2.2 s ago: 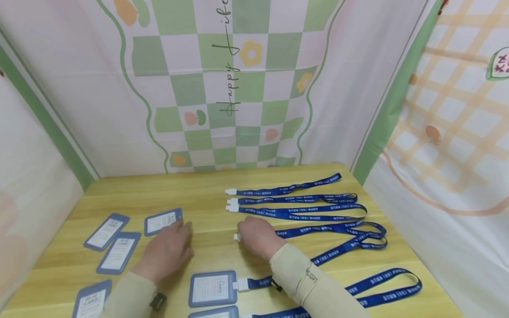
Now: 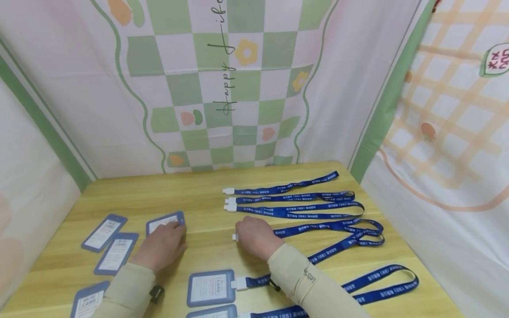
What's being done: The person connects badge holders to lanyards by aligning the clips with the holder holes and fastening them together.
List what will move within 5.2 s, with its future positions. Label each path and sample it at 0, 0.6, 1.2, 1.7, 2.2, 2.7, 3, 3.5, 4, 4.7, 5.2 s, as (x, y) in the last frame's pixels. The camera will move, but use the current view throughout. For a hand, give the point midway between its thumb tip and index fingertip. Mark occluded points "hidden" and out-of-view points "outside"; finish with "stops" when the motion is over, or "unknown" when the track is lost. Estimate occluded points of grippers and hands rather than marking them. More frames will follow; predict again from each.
blue badge holder: (165, 223) (166, 226) (168, 229) (168, 230) (170, 235) (172, 237) (173, 237) (174, 239) (176, 241) (182, 244) (184, 246)

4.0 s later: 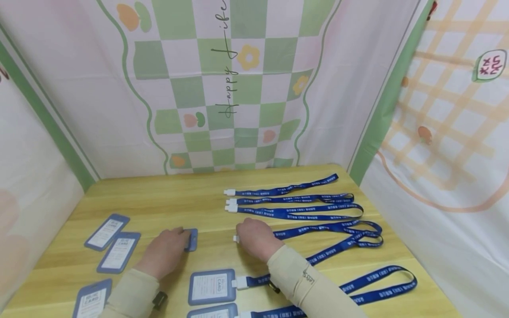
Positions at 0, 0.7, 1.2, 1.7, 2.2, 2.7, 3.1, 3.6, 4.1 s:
blue badge holder: (178, 240) (183, 243) (186, 245) (190, 246) (195, 248) (199, 249) (203, 250) stops
left hand: (197, 239) (200, 245) (203, 245) (206, 245) (210, 246) (214, 248) (216, 250) stops
right hand: (253, 238) (252, 239) (251, 242) (250, 243) (248, 245) (245, 248) stops

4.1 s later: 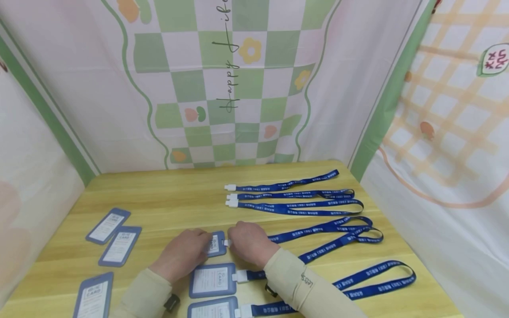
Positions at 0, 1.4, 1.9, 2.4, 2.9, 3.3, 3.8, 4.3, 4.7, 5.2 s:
left hand: (220, 245) (221, 248) (221, 248) (222, 249) (222, 249) (222, 249) (222, 251) stops
right hand: (242, 244) (239, 245) (239, 245) (241, 245) (241, 245) (241, 243) (241, 243) (242, 244) (253, 246) (272, 243)

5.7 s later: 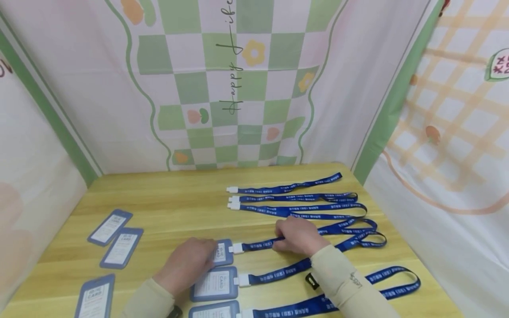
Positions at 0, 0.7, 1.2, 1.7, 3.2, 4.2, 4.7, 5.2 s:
right hand: (286, 244) (287, 239) (271, 226) (255, 216) (247, 212) (246, 215) stops

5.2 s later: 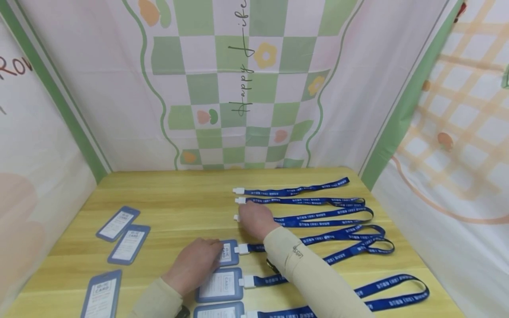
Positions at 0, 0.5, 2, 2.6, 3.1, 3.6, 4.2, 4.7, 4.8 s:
left hand: (232, 253) (231, 255) (231, 254) (219, 262) (192, 257) (161, 263) (146, 277) (142, 280) (141, 278)

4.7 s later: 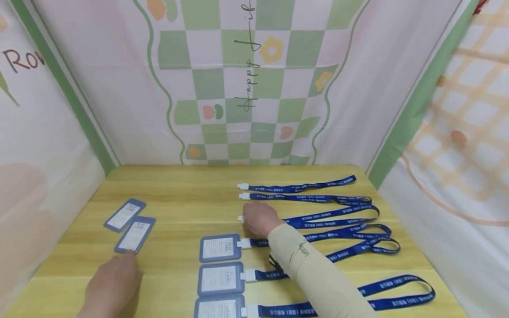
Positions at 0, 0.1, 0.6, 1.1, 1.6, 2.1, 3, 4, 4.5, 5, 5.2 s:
blue badge holder: hidden hidden (130, 280) (145, 272) (153, 264) (156, 260) (166, 249) (174, 239) (179, 235) (189, 228) (191, 227)
left hand: (147, 270) (145, 269) (157, 264) (168, 257) (173, 251) (177, 251) (186, 242) (194, 232) (199, 230) (207, 225) (209, 224)

